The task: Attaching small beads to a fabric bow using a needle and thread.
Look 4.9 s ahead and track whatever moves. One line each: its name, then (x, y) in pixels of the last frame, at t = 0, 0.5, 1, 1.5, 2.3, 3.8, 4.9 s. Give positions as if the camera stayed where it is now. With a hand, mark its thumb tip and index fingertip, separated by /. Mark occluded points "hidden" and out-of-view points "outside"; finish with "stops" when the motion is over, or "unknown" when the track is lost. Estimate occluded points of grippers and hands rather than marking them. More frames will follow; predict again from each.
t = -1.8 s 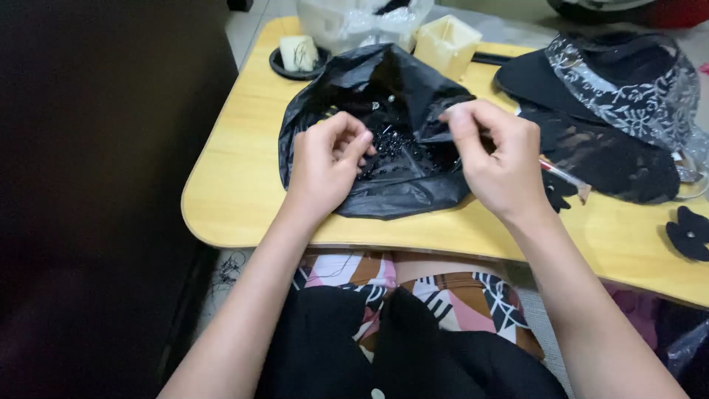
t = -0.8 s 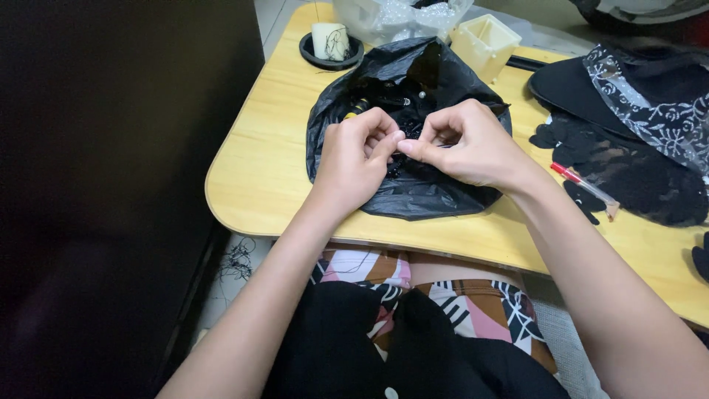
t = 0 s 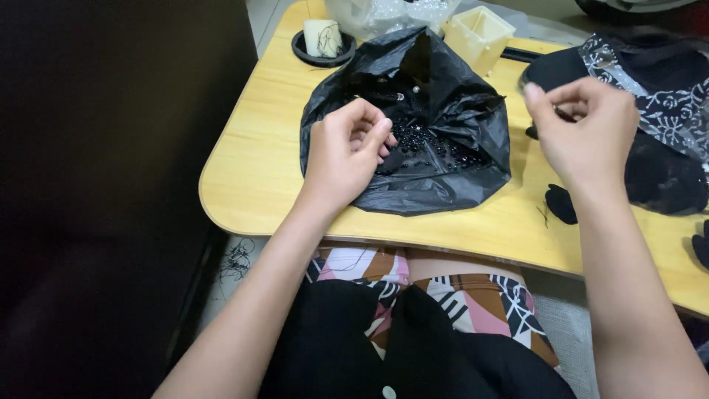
needle with black thread: (390, 124) (412, 123) (382, 113) (405, 97) (415, 112) (428, 116) (456, 100)
black metal thread snips: (554, 120) (558, 143) stops
left hand: (387, 121)/(387, 135) (407, 124)/(397, 141) (326, 125)/(329, 130) (335, 118)/(342, 111) (395, 114)/(360, 81) (397, 128)/(364, 109) (459, 106)/(465, 98)
right hand: (526, 86)/(539, 109) (421, 93)/(392, 95) (434, 96)/(437, 103) (488, 66)/(471, 93) (415, 126)/(418, 128) (452, 113)/(449, 122) (452, 122)/(448, 115)

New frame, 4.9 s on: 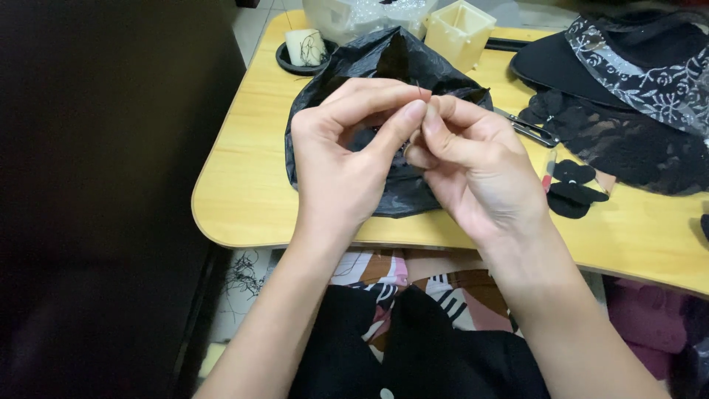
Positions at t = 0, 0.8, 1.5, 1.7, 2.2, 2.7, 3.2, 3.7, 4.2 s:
needle with black thread: (422, 98) (424, 96) (421, 104) (415, 104) (412, 111) (480, 113) (468, 99) (481, 122) (412, 137)
left hand: (422, 104)/(428, 96) (418, 109)/(421, 97) (414, 110)/(420, 100) (419, 117)/(420, 108) (408, 116)/(415, 121) (396, 165)/(395, 179) (404, 139)/(411, 142) (450, 169)/(449, 176) (408, 133)/(405, 152)
right hand: (423, 119)/(418, 114) (427, 120)/(420, 120) (422, 118)/(416, 118) (420, 129)/(415, 128) (419, 125)/(417, 106) (560, 55)/(552, 66) (536, 57)/(524, 74) (527, 59)/(512, 83) (417, 142)/(417, 145)

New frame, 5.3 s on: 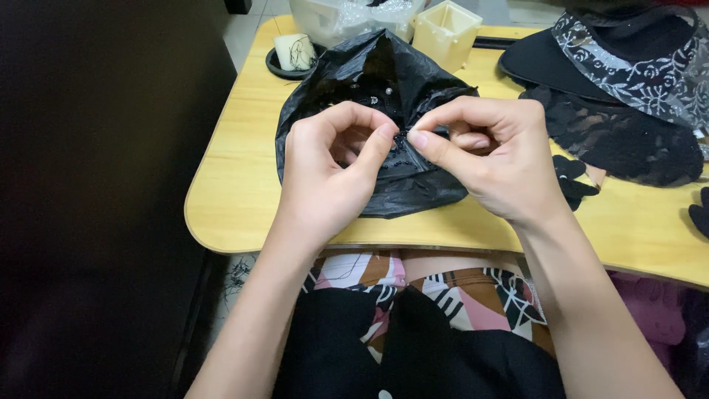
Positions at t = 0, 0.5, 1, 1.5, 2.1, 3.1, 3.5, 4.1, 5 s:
needle with black thread: (402, 131) (403, 132) (401, 134) (391, 138) (387, 126) (257, 155) (259, 160) (250, 156) (234, 150)
black fabric bow with beaded edge: (364, 163) (364, 163) (364, 163) (364, 163) (364, 163) hidden hidden (359, 155) (372, 139)
left hand: (391, 127)/(394, 140) (384, 132)/(397, 138) (387, 137)/(389, 145) (355, 129)/(366, 133) (354, 123)/(360, 135) (237, 137)/(239, 146) (241, 145)/(240, 158) (263, 146)/(267, 141) (378, 143)/(384, 98)
right hand: (413, 136)/(415, 137) (414, 136)/(416, 139) (412, 136)/(414, 140) (422, 144)/(424, 149) (417, 128)/(414, 133) (260, 135)/(279, 143) (263, 104)/(273, 108) (352, 180)/(361, 140) (387, 125)/(388, 131)

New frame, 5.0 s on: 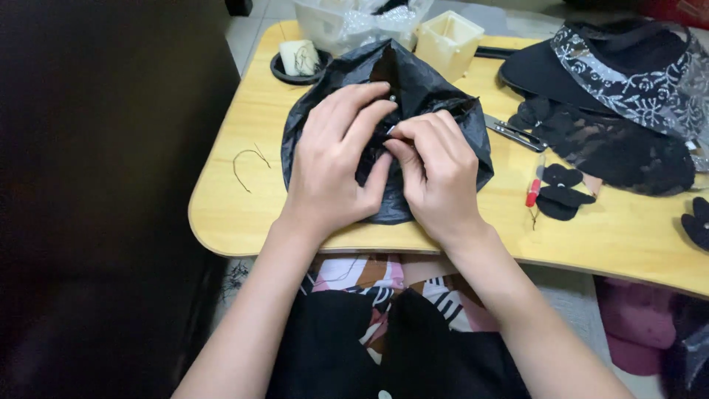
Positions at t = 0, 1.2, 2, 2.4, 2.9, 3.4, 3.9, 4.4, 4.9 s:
black fabric bow with beaded edge: (379, 146) (387, 141) (387, 144) (389, 142) (402, 143) (390, 143) (386, 149) stops
left hand: (384, 150)/(392, 107) (378, 140)/(376, 142) (366, 127)/(371, 136) (371, 129)/(372, 140) (383, 140)/(382, 150) (382, 134)/(384, 131) (370, 127)/(372, 139) (361, 128)/(365, 153) (388, 145)/(364, 154)
right hand: (394, 133)/(395, 139) (397, 132)/(400, 141) (397, 130)/(401, 148) (393, 135)/(399, 148) (408, 125)/(409, 141) (390, 135)/(390, 145) (385, 143)/(388, 153) (384, 144)/(380, 156) (393, 136)/(389, 153)

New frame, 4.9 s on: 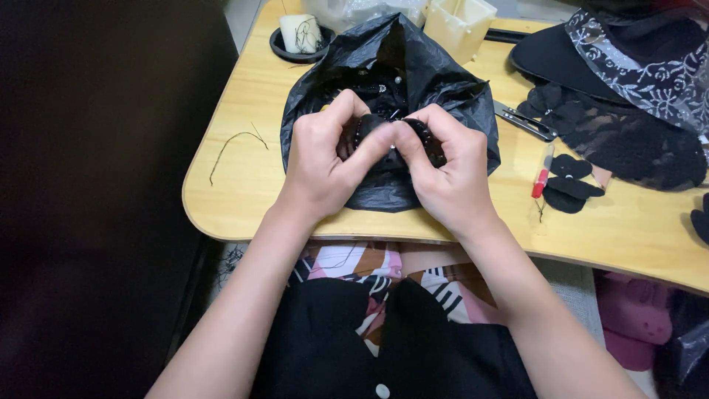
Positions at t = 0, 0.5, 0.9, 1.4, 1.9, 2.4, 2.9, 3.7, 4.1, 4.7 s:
left hand: (394, 127)/(367, 136) (394, 146)/(389, 139) (391, 149)/(386, 139) (392, 149)/(387, 139) (390, 143)/(385, 136) (392, 147)/(385, 140) (389, 149)/(385, 140) (393, 150)/(388, 143) stops
right hand: (399, 118)/(394, 136) (412, 115)/(408, 132) (417, 113)/(412, 135) (418, 106)/(418, 131) (412, 112)/(413, 138) (414, 112)/(414, 136) (408, 114)/(411, 135) (403, 117)/(407, 140) (398, 121)/(401, 142) (401, 122)/(405, 146)

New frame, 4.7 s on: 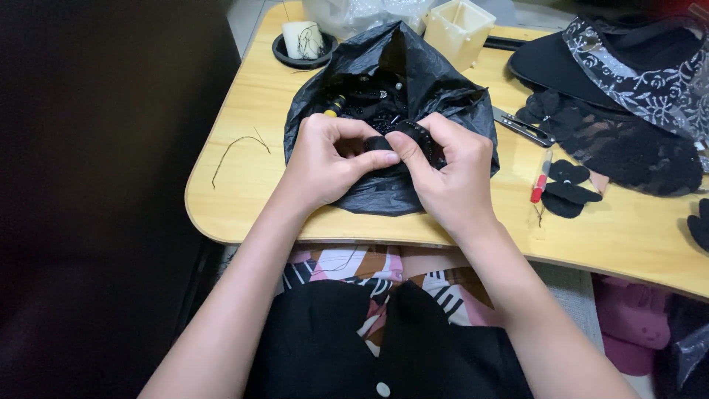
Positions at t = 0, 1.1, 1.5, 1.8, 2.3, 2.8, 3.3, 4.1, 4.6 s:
black fabric bow with beaded edge: (402, 140) (400, 139) (405, 143) (527, 106) (512, 94) stops
black fabric bow with pearl center: (398, 86) (398, 86) (398, 86) (398, 86) (398, 86) (398, 86) (400, 92) (401, 92) (407, 104)
left hand: (394, 158)/(388, 150) (395, 157)/(389, 148) (396, 154)/(387, 141) (401, 148)/(392, 149) (398, 145)/(389, 150) (330, 104)/(343, 85) (363, 95)/(391, 62) (393, 107)/(398, 76) (408, 102)/(399, 106)
right hand: (402, 127)/(406, 151) (405, 126)/(408, 150) (422, 120)/(421, 128) (548, 107)/(549, 108) (533, 78)/(553, 77) (417, 145)/(408, 145) (425, 110)/(416, 87) (407, 95)/(405, 93) (418, 104)/(411, 107)

